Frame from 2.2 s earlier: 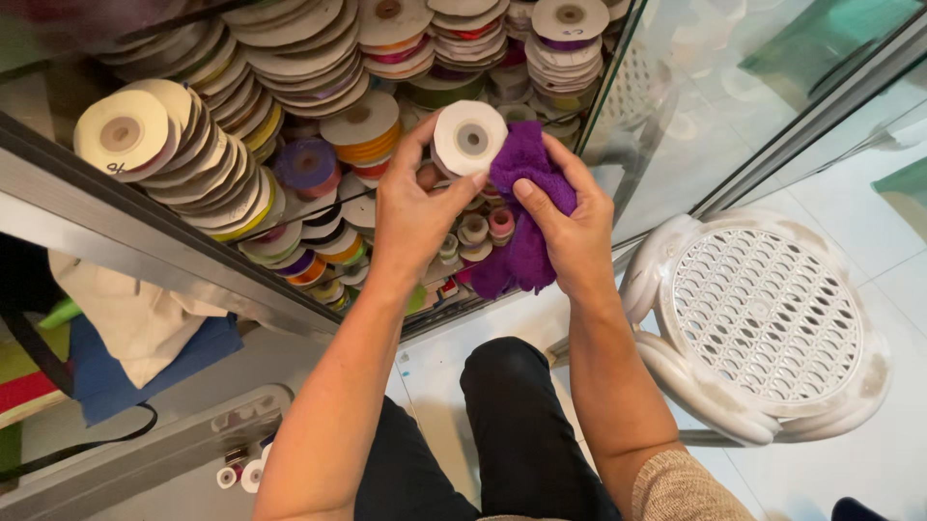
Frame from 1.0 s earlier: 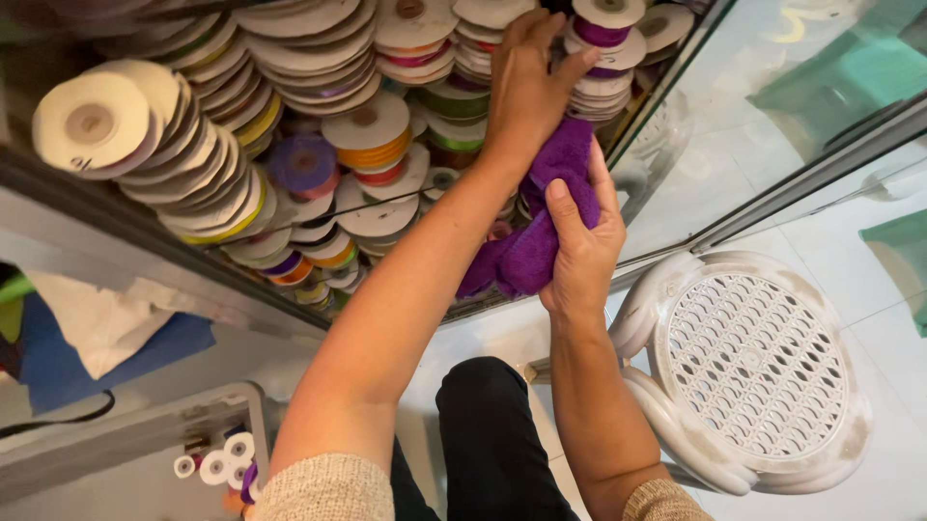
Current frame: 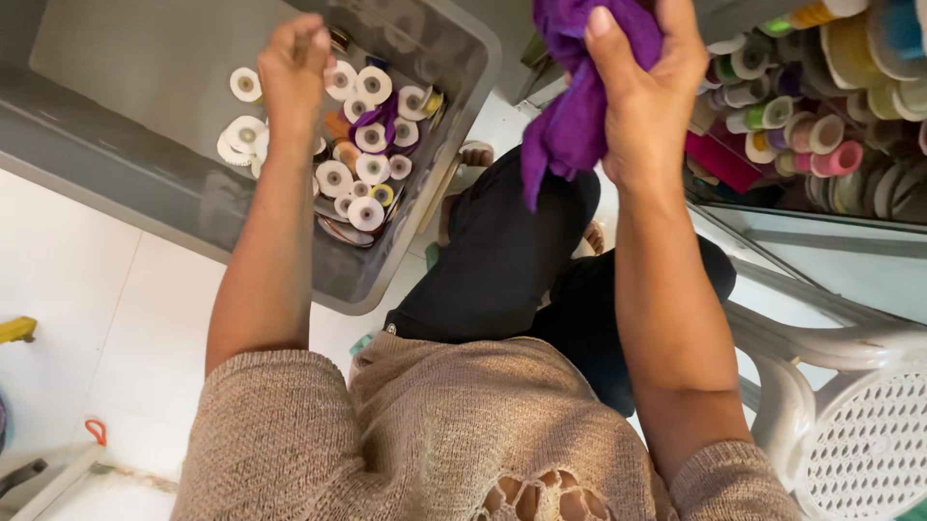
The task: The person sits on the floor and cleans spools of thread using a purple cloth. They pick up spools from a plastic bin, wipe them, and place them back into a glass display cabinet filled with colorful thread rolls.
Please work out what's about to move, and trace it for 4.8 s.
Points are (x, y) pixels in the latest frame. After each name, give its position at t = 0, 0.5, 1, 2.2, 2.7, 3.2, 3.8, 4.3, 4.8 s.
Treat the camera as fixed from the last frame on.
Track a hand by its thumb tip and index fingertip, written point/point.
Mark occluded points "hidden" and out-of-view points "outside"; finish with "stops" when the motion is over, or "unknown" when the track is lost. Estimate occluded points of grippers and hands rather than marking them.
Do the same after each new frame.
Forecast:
purple cloth: (579, 87) (512, 70) (494, 40) (492, 26) (509, 39) (514, 72) (431, 125) (501, 142) (501, 142)
white spool of wide purple satin ribbon: (374, 85) (374, 85) (376, 81) (371, 77) (353, 18) outside outside (524, 53) (830, 171)
left hand: (321, 35)/(320, 19) (359, 109)/(350, 100) (381, 95)/(355, 70) (376, 102)/(359, 74) (341, 35)/outside outside outside (445, 3)/outside (686, 144)/(720, 67)
right hand: (595, 13)/outside (535, 19)/outside (496, 77)/outside (485, 45)/(521, 12) (529, 34)/(542, 18) (546, 7)/(546, 5) (439, 125)/(449, 93) (517, 112)/(528, 17) (765, 150)/(778, 94)

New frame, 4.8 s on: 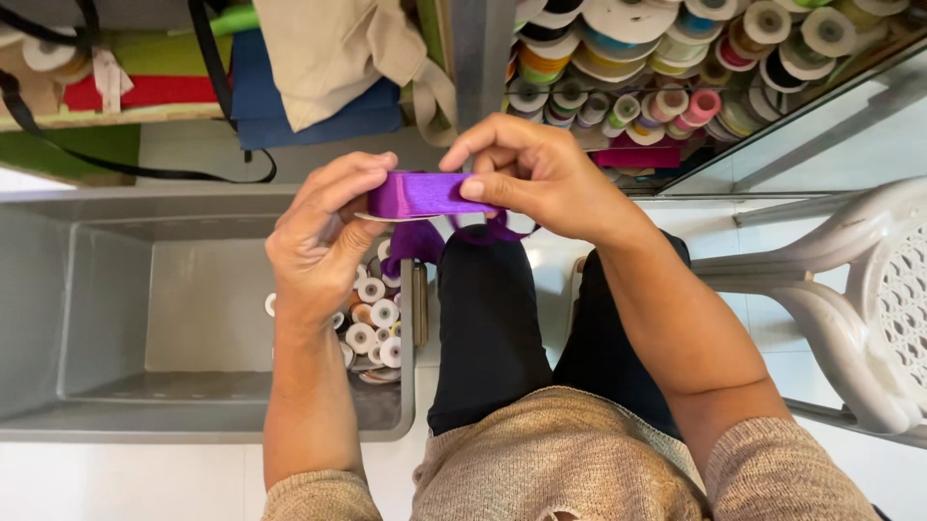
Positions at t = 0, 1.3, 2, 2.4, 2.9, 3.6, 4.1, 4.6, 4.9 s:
white spool of wide purple satin ribbon: (420, 197) (577, 169) (560, 153) (558, 174) (559, 164) (558, 160) (576, 168) (561, 158) (573, 157)
left hand: (388, 216)/(383, 174) (558, 188)/(565, 139) (546, 167)/(515, 147) (547, 192)/(539, 144) (543, 178)/(511, 150) (533, 163)/(509, 143) (563, 182)/(539, 154) (543, 165)/(515, 143) (556, 167)/(526, 152)
right hand: (460, 187)/(445, 159) (583, 187)/(585, 158) (572, 181)/(595, 152) (578, 199)/(585, 163) (568, 192)/(595, 157) (579, 206)/(605, 150) (589, 181)/(600, 148) (586, 195)/(613, 150) (586, 184)/(613, 154)

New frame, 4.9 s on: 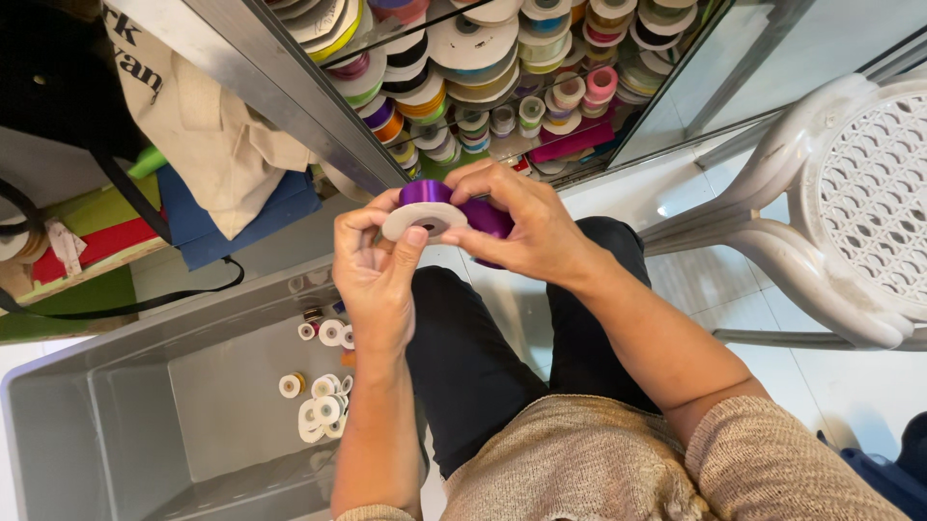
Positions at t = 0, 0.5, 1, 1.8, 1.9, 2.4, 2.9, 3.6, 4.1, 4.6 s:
white spool of wide purple satin ribbon: (426, 214) (429, 226) (442, 212) (420, 217) (411, 219) (404, 219) (431, 207) (430, 214) (458, 205) (500, 140)
left hand: (417, 227)/(388, 221) (424, 232)/(396, 219) (431, 226)/(404, 226) (396, 223)/(376, 228) (390, 221)/(366, 228) (375, 223)/(359, 227) (421, 219)/(399, 220) (426, 223)/(395, 215) (454, 212)/(422, 210) (494, 148)/(450, 135)
right hand: (444, 236)/(456, 202) (450, 235)/(446, 197) (450, 229)/(460, 197) (451, 244)/(461, 194) (459, 238)/(467, 196) (457, 249)/(457, 217) (451, 225)/(463, 196) (454, 246)/(465, 207) (481, 203)/(482, 182) (534, 158)/(532, 102)

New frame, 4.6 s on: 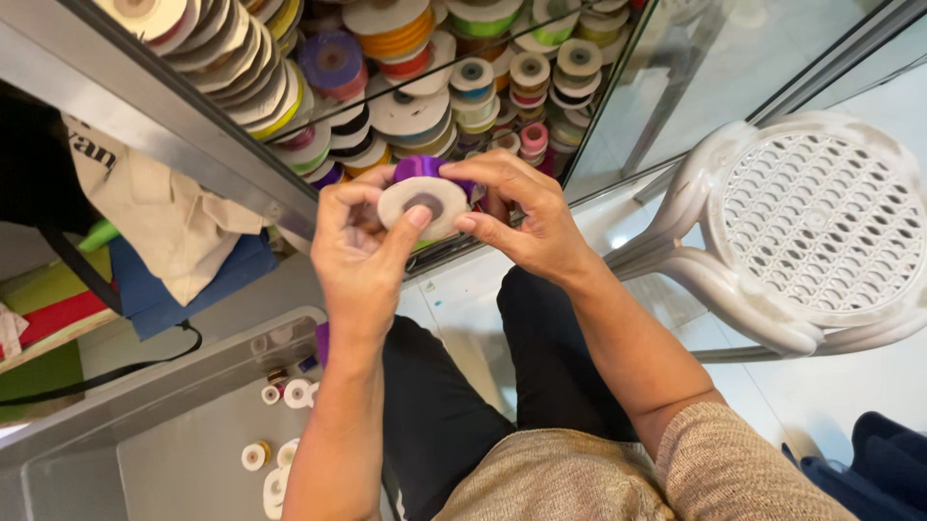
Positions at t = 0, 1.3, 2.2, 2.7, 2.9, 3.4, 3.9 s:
purple cloth: (323, 343) (323, 343) (323, 343) (323, 343) (323, 343) (323, 343) (305, 379)
white spool of wide purple satin ribbon: (423, 201) outside hidden hidden hidden hidden hidden
left hand: (419, 208)/(380, 199) outside outside outside outside (227, 320)/(218, 313) (323, 370)/(315, 368)
right hand: (454, 214)/(446, 168) outside outside outside outside (299, 311)/(268, 257) (284, 380)/(269, 329)

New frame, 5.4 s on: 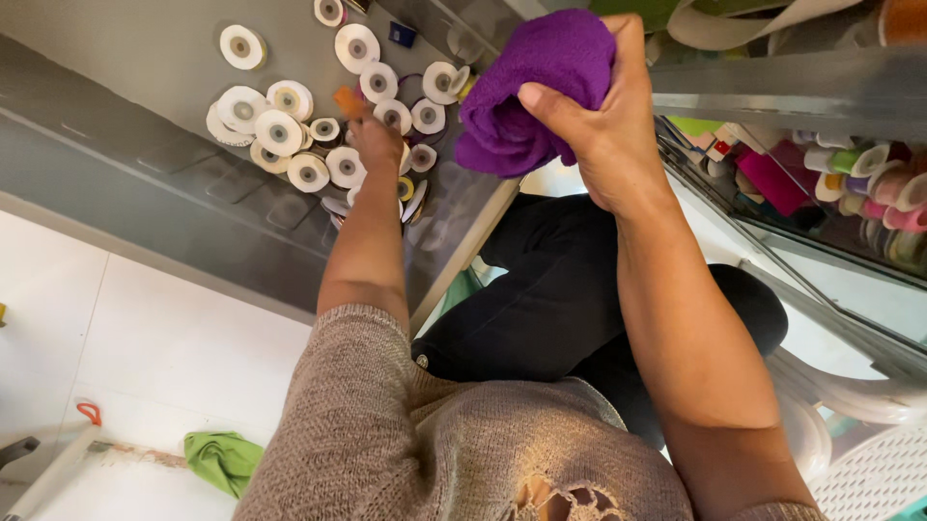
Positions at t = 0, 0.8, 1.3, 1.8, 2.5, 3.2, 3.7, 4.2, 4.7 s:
purple cloth: (536, 90) (553, 115) (592, 148) (826, 272) outside outside outside outside outside
white spool of pink ribbon: (391, 119) (378, 99) (489, 111) (760, 139) outside (905, 179) (885, 215) (902, 213) (864, 210)
left hand: (388, 125)/(369, 108) (374, 111)/(363, 117) (508, 136)/(496, 126) (752, 226)/(755, 207) outside (885, 238)/outside (882, 268)/outside (890, 269)/outside (870, 263)/outside
right hand: (523, 88)/(579, 50) (556, 84)/(589, 59) (575, 172)/(615, 101) (787, 282)/(926, 198) outside (921, 292)/outside outside outside outside

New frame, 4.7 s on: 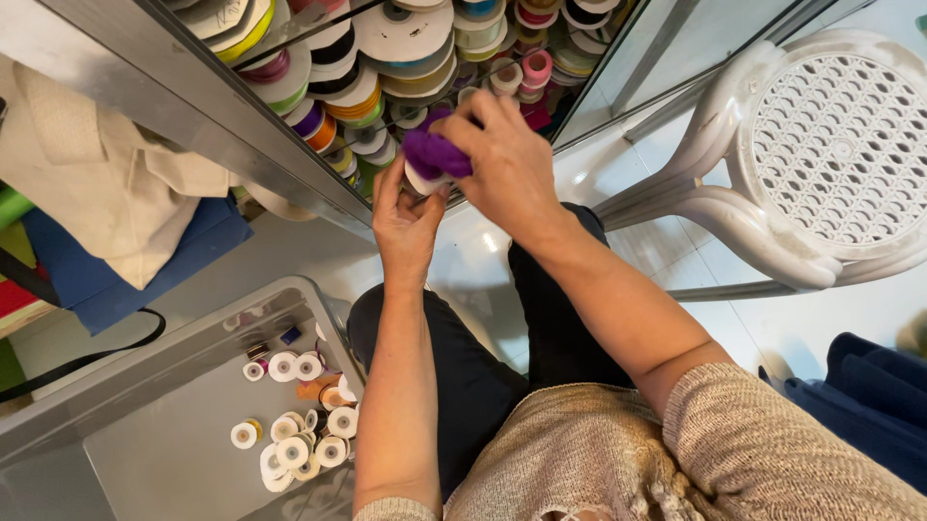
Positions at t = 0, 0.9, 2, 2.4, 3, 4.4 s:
purple cloth: (436, 148) (447, 143) (445, 136) (421, 166) (448, 139) (429, 184)
right hand: (439, 147)/(439, 132) (448, 137)/(454, 122) (447, 153)/(458, 124) (436, 182)/(439, 155) (452, 156)/(462, 129) (451, 201)/(449, 171)

